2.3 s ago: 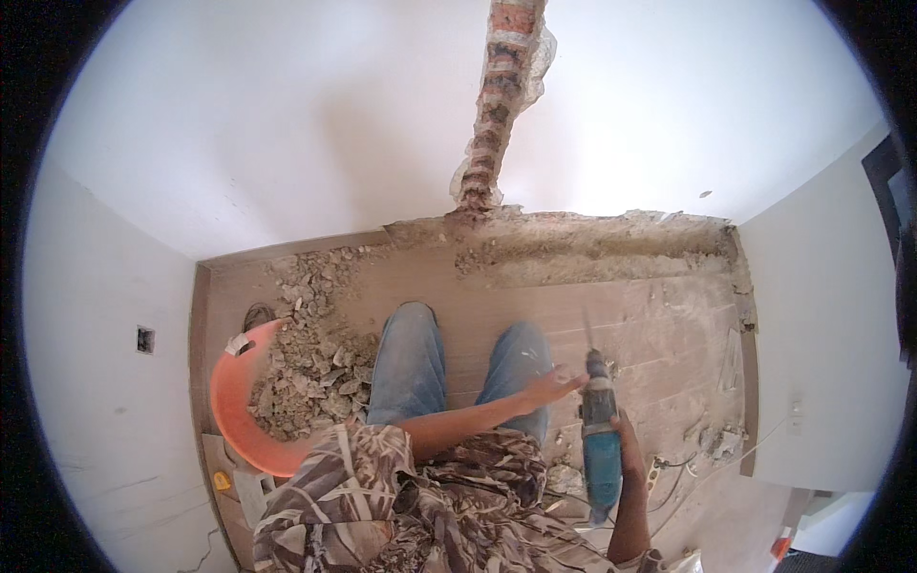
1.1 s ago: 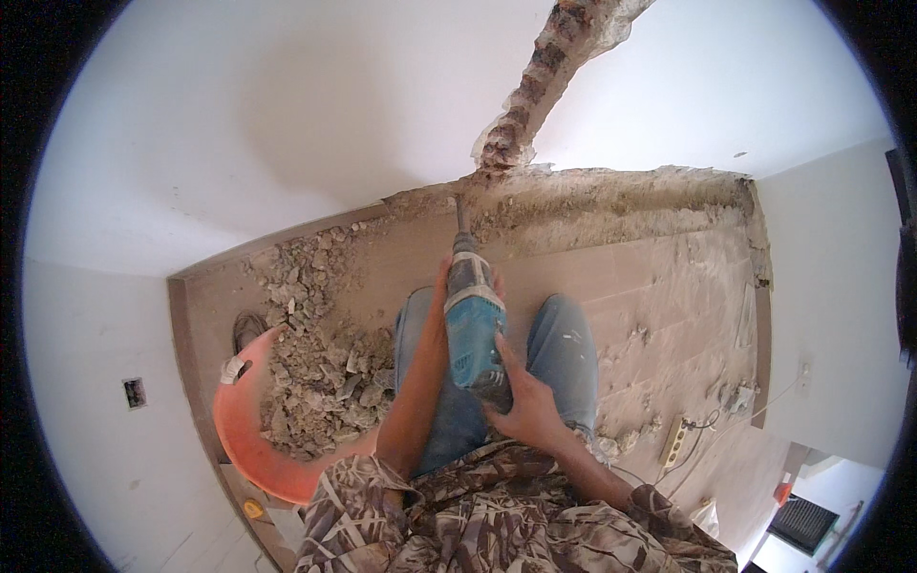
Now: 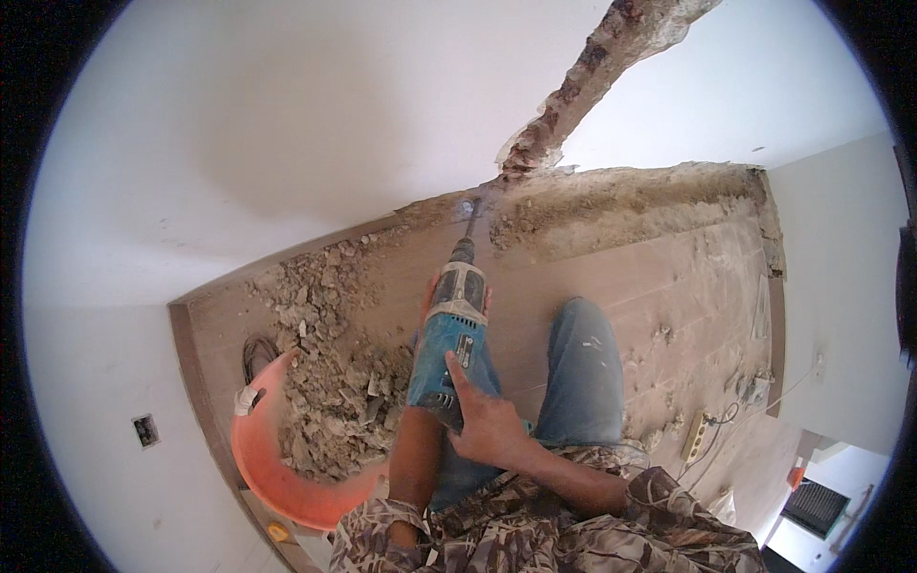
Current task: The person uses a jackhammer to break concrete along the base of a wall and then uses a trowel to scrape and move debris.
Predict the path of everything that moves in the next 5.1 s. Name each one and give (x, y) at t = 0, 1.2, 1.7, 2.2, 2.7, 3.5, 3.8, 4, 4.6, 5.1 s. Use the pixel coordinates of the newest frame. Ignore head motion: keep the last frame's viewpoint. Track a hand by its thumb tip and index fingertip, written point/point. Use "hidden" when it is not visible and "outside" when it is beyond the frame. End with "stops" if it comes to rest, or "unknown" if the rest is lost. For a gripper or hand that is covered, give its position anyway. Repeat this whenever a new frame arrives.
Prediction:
teal Makita hammer drill: (451, 332) (612, 329) (631, 296) (653, 255) (665, 193) (643, 239) (628, 168) (609, 148) (601, 144) (644, 285)
left hand: (440, 274)/(478, 283) (583, 266)/(594, 274) (589, 242)/(598, 251) (599, 206)/(610, 215) (604, 164)/(618, 174) (568, 192)/(599, 192) (551, 152)/(587, 140) (534, 142)/(569, 119) (533, 149)/(569, 121) (568, 241)/(601, 230)
right hand: (457, 431)/(457, 355) (633, 420)/(656, 350) (642, 365)/(655, 326) (681, 309)/(681, 286) (710, 229)/(700, 212) (680, 298)/(699, 231) (669, 197)/(678, 142) (641, 159)/(642, 109) (626, 160)/(627, 109) (672, 363)/(696, 295)

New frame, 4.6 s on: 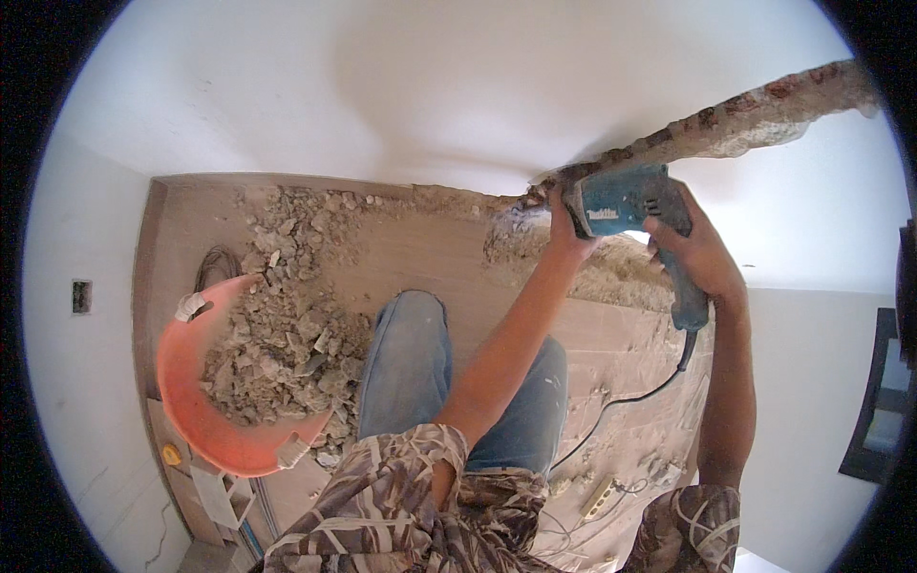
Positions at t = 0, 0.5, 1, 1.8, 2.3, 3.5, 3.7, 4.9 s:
teal Makita hammer drill: (620, 203) (610, 335) (616, 234) (607, 209) (607, 321) (586, 278) (589, 256) (564, 374)
left hand: (555, 183)/(598, 172) (555, 274)/(586, 276) (544, 188)/(589, 188) (536, 174)/(580, 167) (547, 254)/(585, 256) (530, 222)/(565, 224) (533, 210)/(569, 211) (531, 305)/(551, 311)
right hand: (645, 225)/(659, 185) (619, 408)/(655, 357) (641, 278)/(667, 227) (634, 246)/(650, 200) (621, 383)/(660, 326) (598, 329)/(638, 280) (611, 303)/(644, 254) (561, 434)/(603, 406)

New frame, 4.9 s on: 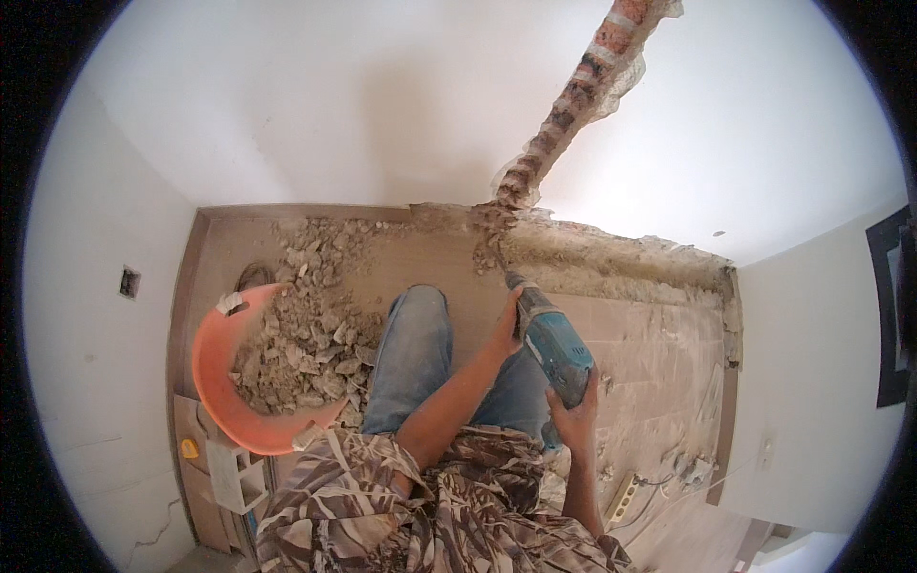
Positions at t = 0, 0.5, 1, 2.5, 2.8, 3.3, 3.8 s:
teal Makita hammer drill: (552, 341) (527, 336) (516, 325) (527, 287) (538, 265) (566, 194) (550, 174)
left hand: (517, 288)/(538, 295) (499, 283)/(519, 294) (487, 277)/(509, 289) (500, 242)/(524, 250) (504, 227)/(530, 231) (517, 188)/(545, 180) (511, 174)/(531, 164)
right hand: (553, 392)/(590, 362) (525, 380)/(563, 354) (514, 366)/(545, 336) (529, 334)/(555, 292) (543, 306)/(569, 257) (587, 206)/(592, 166) (567, 178)/(569, 145)

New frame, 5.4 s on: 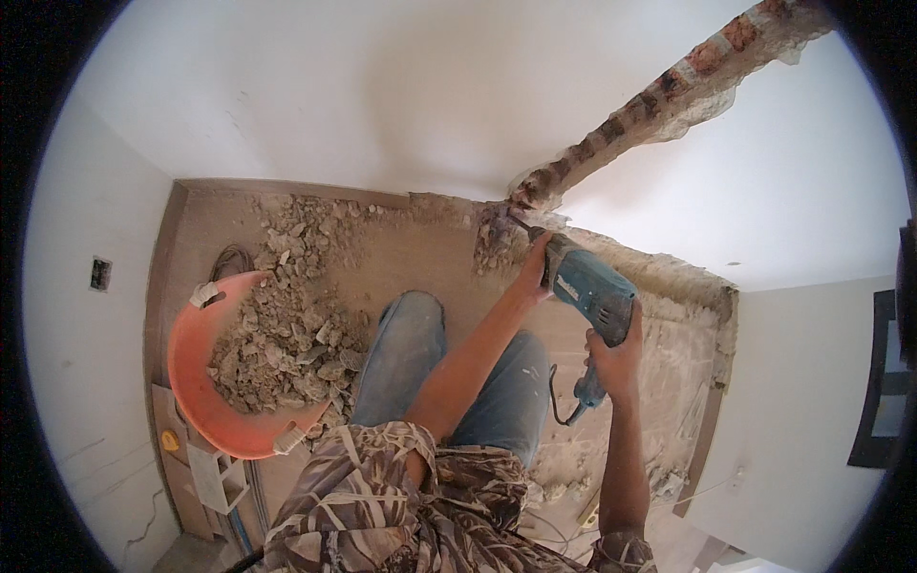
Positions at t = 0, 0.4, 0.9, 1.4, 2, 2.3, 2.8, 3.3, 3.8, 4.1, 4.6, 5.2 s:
teal Makita hammer drill: (589, 284) (606, 263) (589, 214) (575, 305) (573, 292) (547, 303) (588, 243) (580, 191) (558, 258) (566, 322) (559, 312) (602, 232)
left hand: (548, 230)/(571, 240) (558, 219)/(580, 230) (534, 191)/(566, 191) (528, 251)/(560, 257) (534, 235)/(563, 245) (517, 241)/(550, 253) (538, 207)/(571, 211) (531, 177)/(561, 170) (518, 223)/(552, 223) (530, 258)/(562, 266) (529, 243)/(555, 252) (547, 193)/(580, 197)
right hand: (594, 333)/(633, 295) (620, 305)/(643, 272) (613, 238)/(623, 199) (587, 348)/(614, 305) (576, 353)/(615, 307) (544, 358)/(580, 314) (600, 281)/(628, 234) (595, 211)/(610, 172) (579, 304)/(605, 254) (565, 383)/(606, 336) (547, 369)/(593, 328) (610, 269)/(636, 226)

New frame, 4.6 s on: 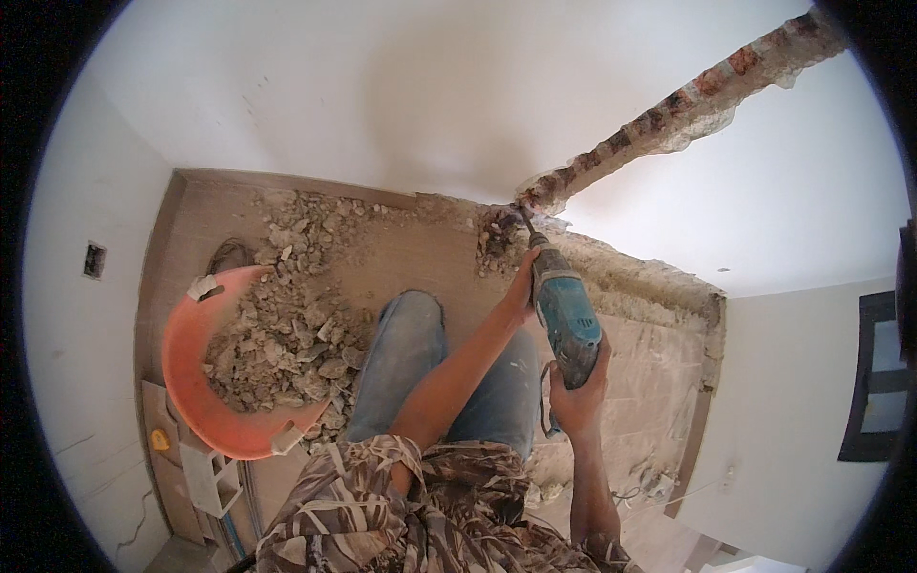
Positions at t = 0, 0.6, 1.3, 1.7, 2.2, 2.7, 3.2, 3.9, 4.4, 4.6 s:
teal Makita hammer drill: (566, 311) (608, 236) (573, 251) (598, 297) (554, 305) (556, 301) (606, 205) (541, 307) (557, 339) (545, 337)
left hand: (537, 245)/(560, 255) (554, 199)/(585, 203) (532, 214)/(566, 220) (555, 245)/(583, 257) (527, 244)/(560, 256) (529, 235)/(556, 246) (553, 179)/(589, 174) (520, 253)/(545, 267) (536, 272)/(552, 293) (525, 263)/(543, 282)
right hand: (558, 364)/(601, 325) (619, 269)/(642, 231) (584, 285)/(610, 244) (602, 347)/(641, 302) (541, 374)/(590, 326) (543, 358)/(591, 319) (618, 227)/(642, 189) (543, 356)/(579, 319) (558, 401)/(594, 364) (546, 410)/(582, 365)

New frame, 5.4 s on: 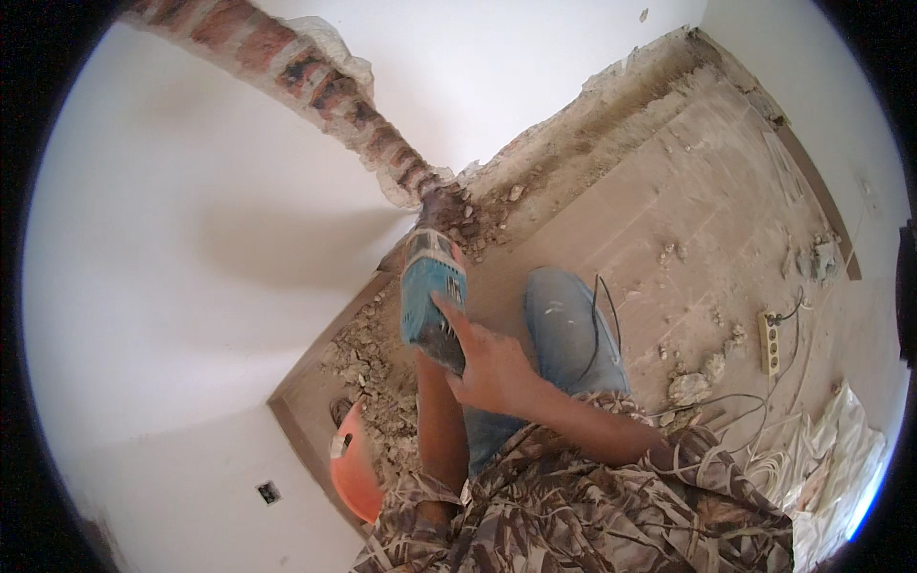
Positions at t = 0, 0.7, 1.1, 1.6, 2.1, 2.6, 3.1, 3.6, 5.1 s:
teal Makita hammer drill: (433, 298) (528, 322) (533, 326) (576, 317) (565, 314) (564, 313) (557, 301) (547, 336) (354, 157)
left hand: (406, 263)/(441, 250) (466, 267)/(502, 264) (474, 267)/(516, 265) (530, 262)/(550, 264) (520, 261)/(541, 263) (520, 261)/(540, 259) (507, 243)/(526, 245) (496, 281)/(521, 280) (356, 175)/(364, 132)
right hand: (449, 370)/(448, 294) (566, 399)/(580, 320) (576, 407)/(582, 328) (615, 376)/(614, 325) (604, 375)/(601, 328) (608, 373)/(598, 328) (592, 358)/(590, 305) (595, 396)/(580, 339) (307, 203)/(305, 131)

